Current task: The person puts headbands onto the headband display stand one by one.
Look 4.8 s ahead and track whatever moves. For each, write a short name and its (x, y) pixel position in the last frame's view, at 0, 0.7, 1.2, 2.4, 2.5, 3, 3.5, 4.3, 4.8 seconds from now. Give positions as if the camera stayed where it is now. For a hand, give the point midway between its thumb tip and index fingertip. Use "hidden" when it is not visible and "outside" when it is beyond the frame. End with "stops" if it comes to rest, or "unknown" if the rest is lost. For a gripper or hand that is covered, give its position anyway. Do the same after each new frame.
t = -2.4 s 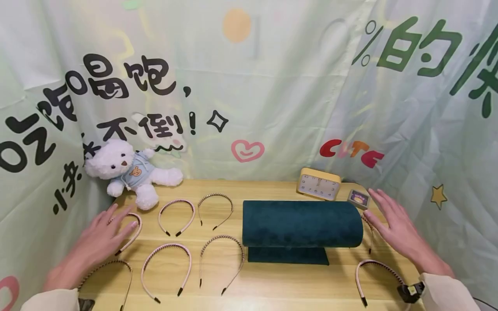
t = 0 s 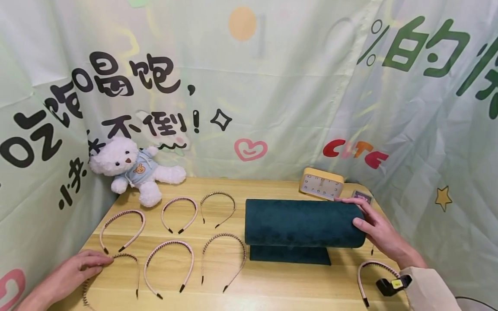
thin pink-brown toothed headband: (112, 257) (104, 255) (102, 255) (90, 251) (91, 251) (87, 249) (85, 242) (105, 217) (125, 217)
left hand: (109, 267) (104, 263) (101, 262) (91, 256) (91, 255) (92, 252) (92, 247) (114, 218) (136, 211)

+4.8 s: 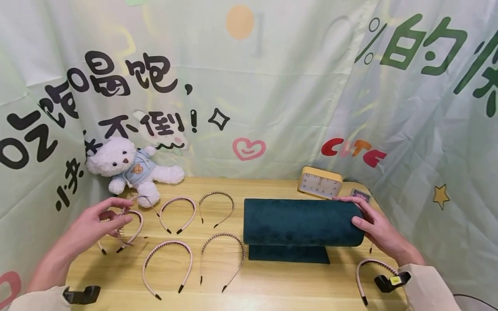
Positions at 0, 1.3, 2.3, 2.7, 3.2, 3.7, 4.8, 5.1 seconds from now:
thin pink-brown toothed headband: (122, 218) (173, 213) (216, 215) (232, 216) (242, 220) (244, 221) (250, 222) (250, 223)
left hand: (134, 212) (177, 203) (223, 204) (238, 206) (249, 207) (252, 205) (253, 209) (255, 215)

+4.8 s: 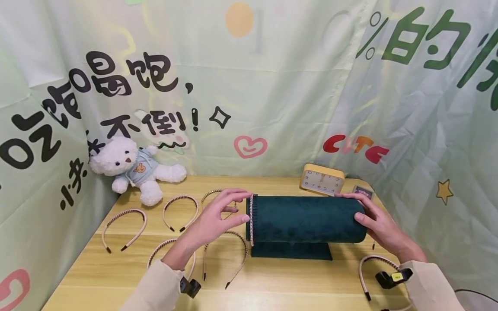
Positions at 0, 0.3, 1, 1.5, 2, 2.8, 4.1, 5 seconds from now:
thin pink-brown toothed headband: (251, 219) (252, 220) (262, 220) (271, 220) (281, 220) (293, 221) (303, 220) (302, 219)
left hand: (255, 206) (257, 212) (268, 212) (277, 213) (286, 212) (298, 210) (308, 209) (259, 203)

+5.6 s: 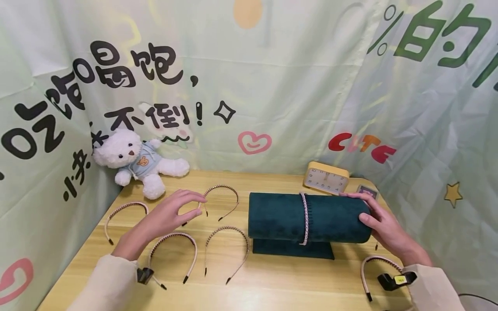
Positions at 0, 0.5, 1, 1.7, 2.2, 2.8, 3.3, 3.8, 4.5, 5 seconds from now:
wide light pink toothed headband: (173, 234) (173, 234) (173, 234) (172, 234) (165, 232) (159, 230) (154, 231) (150, 230) (146, 229) (142, 228)
left hand: (207, 208) (184, 224) (176, 238) (177, 243) (167, 239) (164, 237) (159, 238) (157, 235) (154, 232) (151, 230)

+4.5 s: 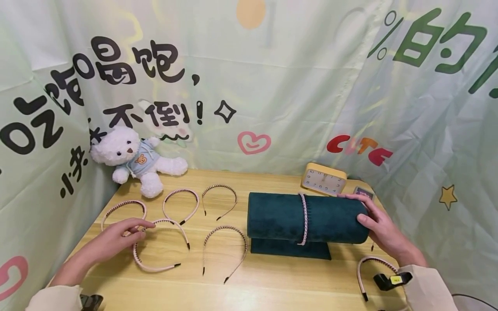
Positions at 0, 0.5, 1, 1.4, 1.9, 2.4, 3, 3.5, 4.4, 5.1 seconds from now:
wide light pink toothed headband: (144, 227) (141, 227) (141, 227) (148, 225) (168, 220) (194, 210) (226, 206) (245, 211) (251, 214) (251, 214)
left hand: (153, 231) (150, 229) (150, 227) (158, 219) (179, 211) (204, 200) (235, 196) (255, 198) (262, 198) (258, 205)

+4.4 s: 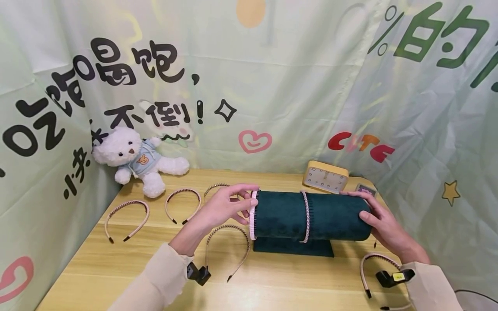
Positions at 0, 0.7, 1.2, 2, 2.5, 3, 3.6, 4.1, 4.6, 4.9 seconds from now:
wide light pink toothed headband: (253, 213) (253, 213) (257, 213) (275, 214) (282, 214) (291, 215) (295, 215) stops
left hand: (263, 197) (260, 203) (264, 205) (281, 206) (289, 206) (297, 206) (301, 205) (303, 205) (302, 204) (282, 197)

